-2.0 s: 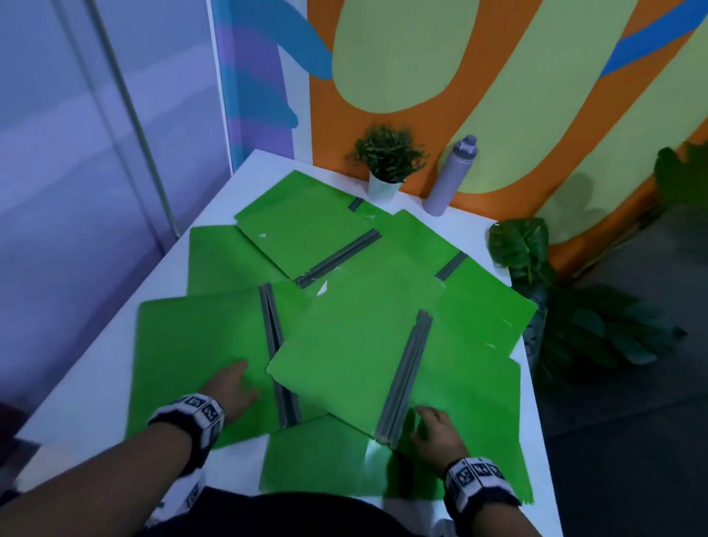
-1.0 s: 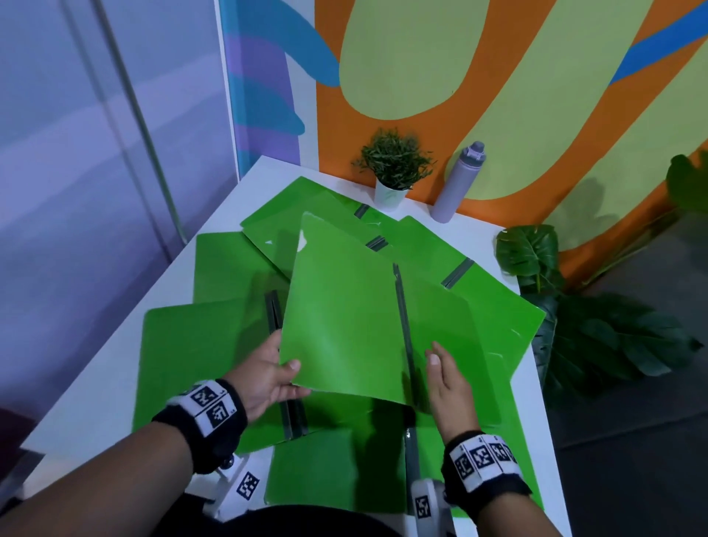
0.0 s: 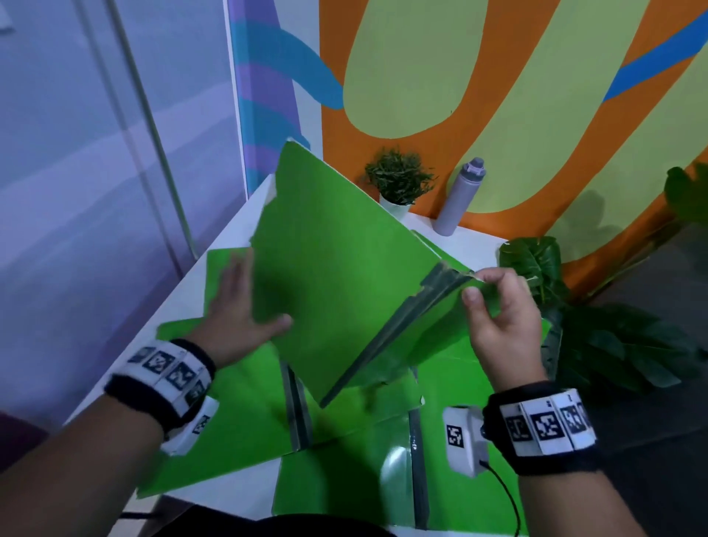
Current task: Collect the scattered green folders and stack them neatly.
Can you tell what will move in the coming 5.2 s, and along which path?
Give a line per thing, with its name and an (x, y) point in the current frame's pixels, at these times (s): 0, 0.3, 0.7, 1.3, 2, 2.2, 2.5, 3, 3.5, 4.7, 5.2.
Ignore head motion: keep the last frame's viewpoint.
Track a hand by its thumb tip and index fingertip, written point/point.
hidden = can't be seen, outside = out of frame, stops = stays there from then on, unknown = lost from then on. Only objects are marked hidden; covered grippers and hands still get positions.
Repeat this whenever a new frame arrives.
green folder with grey spine: (348, 282) (368, 308) (371, 370) (411, 408) (385, 343) (377, 353) (370, 376) (298, 373) (324, 384) (316, 334) hidden
green folder with grey spine: (271, 410) (271, 410) (271, 410) (247, 355) (278, 279) (295, 348) (369, 270) (280, 276) (304, 284) hidden hidden
green folder with grey spine: (404, 460) (404, 460) (404, 460) (404, 460) (404, 460) (404, 460) (404, 460) (423, 448) (461, 447) (396, 280) (289, 307)
left hand: (294, 320)/(253, 246) (330, 337)/(347, 317) (315, 367)/(306, 357) (235, 425)/(277, 384) (198, 330)/(210, 272) (265, 393)/(290, 337) (315, 377)/(305, 356) (246, 366)/(231, 357) (275, 373)/(263, 361) (301, 331)/(292, 324) (277, 344)/(248, 322)
right hand: (469, 288)/(471, 280) (412, 290)/(414, 275) (426, 366)/(446, 340) (466, 400)/(484, 379) (447, 365)/(446, 365) (438, 370)/(454, 365) (432, 370)/(459, 338) (447, 495)/(461, 446) outside/(509, 526) (419, 360)/(429, 331) (351, 383)/(344, 362)

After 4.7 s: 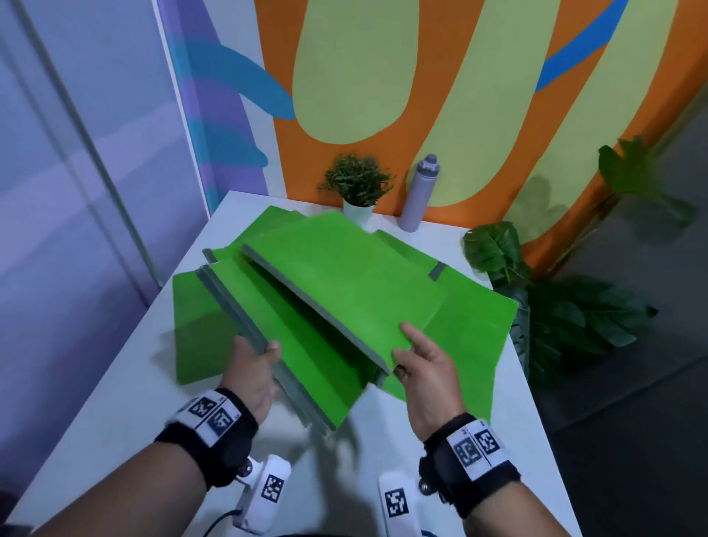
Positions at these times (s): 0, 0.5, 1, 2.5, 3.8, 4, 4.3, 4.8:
green folder with grey spine: (345, 282) (259, 331) (243, 338) (387, 410) (374, 403) (376, 423) (372, 427) (377, 405)
green folder with grey spine: (257, 230) (257, 230) (257, 230) (285, 354) hidden hidden hidden hidden
green folder with grey spine: (199, 330) (199, 330) (199, 330) (199, 330) (254, 406) (260, 409) (260, 406) (256, 382)
green folder with grey spine: (465, 354) (465, 354) (418, 328) (480, 401) stops
left hand: (277, 344)/(267, 339) (255, 360)/(223, 343) (216, 362)/(190, 349) (282, 417)/(266, 414) (236, 402)/(225, 378) (226, 408)/(206, 368) (214, 396)/(208, 359) (245, 335)/(222, 337)
right hand: (395, 356)/(402, 326) (334, 388)/(325, 369) (357, 362)/(356, 339) (448, 415)/(460, 400) (436, 402)/(452, 389) (437, 420)/(453, 405) (433, 428)/(439, 417) (442, 408)/(456, 393)

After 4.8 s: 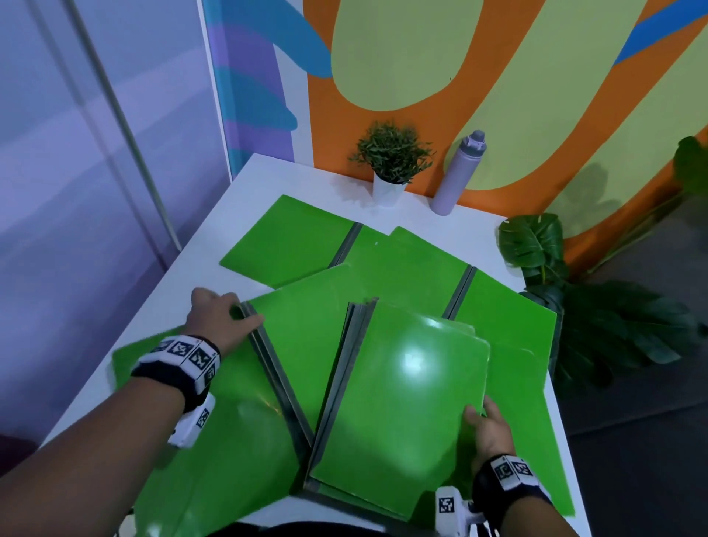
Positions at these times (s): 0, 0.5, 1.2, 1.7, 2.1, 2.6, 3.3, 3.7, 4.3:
green folder with grey spine: (400, 407) (417, 335) (381, 341) (316, 377) (327, 387) (326, 382) (325, 353) (308, 411) hidden
green folder with grey spine: (277, 376) (291, 262) (286, 280) (222, 321) (237, 336) (236, 331) (229, 292) hidden hidden
green folder with grey spine: (522, 412) (522, 412) (522, 412) (449, 404) (459, 384) (445, 368) (381, 266) (313, 326) (296, 292)
left hand: (264, 316)/(239, 315) (250, 223)/(256, 211) (314, 330)/(302, 317) (253, 367)/(244, 364) (265, 383)/(260, 382) (276, 377)/(249, 367) (283, 343)/(287, 321) (298, 326)/(281, 344) (253, 315)/(254, 319)
right hand: (465, 413)/(480, 397) (470, 347)/(484, 338) (436, 355)/(456, 328) (430, 469)/(429, 422) (480, 462)/(509, 445) (461, 430)/(466, 430) (439, 308)/(451, 280) (346, 412)/(338, 394) (398, 343)/(395, 327)

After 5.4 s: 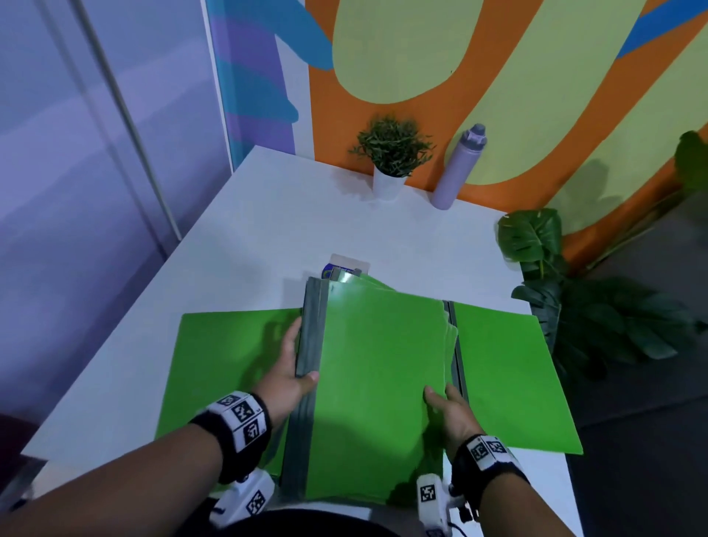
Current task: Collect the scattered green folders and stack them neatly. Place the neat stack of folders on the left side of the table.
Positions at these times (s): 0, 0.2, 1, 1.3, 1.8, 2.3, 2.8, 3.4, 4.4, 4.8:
green folder with grey spine: (371, 393) (383, 396) (384, 403) (384, 405) (386, 393) hidden hidden hidden hidden hidden
green folder with grey spine: (243, 360) (243, 360) (253, 336) (268, 328) (273, 227) (362, 373) (341, 358) (315, 363) hidden hidden
green folder with grey spine: (487, 365) (487, 365) (487, 365) (487, 365) (487, 365) (487, 365) (487, 365) (471, 337) (325, 337) (361, 312)
left hand: (320, 375)/(300, 318) (305, 381)/(290, 346) (234, 387)/(222, 388) (264, 366)/(245, 390) (236, 269)/(226, 271) (287, 396)/(284, 380) (289, 364)/(276, 348) (267, 375)/(238, 375) (292, 361)/(264, 339) (287, 328)/(285, 304)
right hand: (419, 388)/(442, 377) (439, 391)/(460, 378) (436, 404)/(447, 392) (432, 414)/(435, 409) (444, 414)/(450, 393) (411, 400)/(436, 372) (425, 394)/(437, 373) (483, 379)/(475, 377) (375, 380)/(384, 352) (427, 330)/(436, 302)

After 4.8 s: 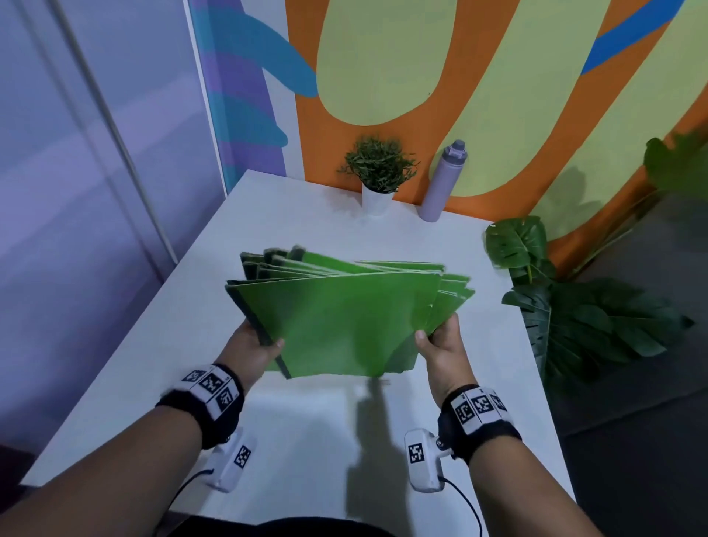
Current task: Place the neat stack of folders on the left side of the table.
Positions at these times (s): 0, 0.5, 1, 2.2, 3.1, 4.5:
green folder with grey spine: (345, 321) (346, 329) (340, 326) (337, 333) (345, 336) (273, 247)
left hand: (282, 343)/(279, 320) (299, 296)/(266, 260) (270, 256)/(272, 254) (287, 356)/(271, 324) (290, 371)/(278, 347) (259, 281)/(256, 294)
right hand: (417, 338)/(423, 310) (411, 311)/(439, 270) (424, 288)/(418, 272) (391, 358)/(397, 336) (398, 348)/(401, 336) (372, 374)/(367, 362)

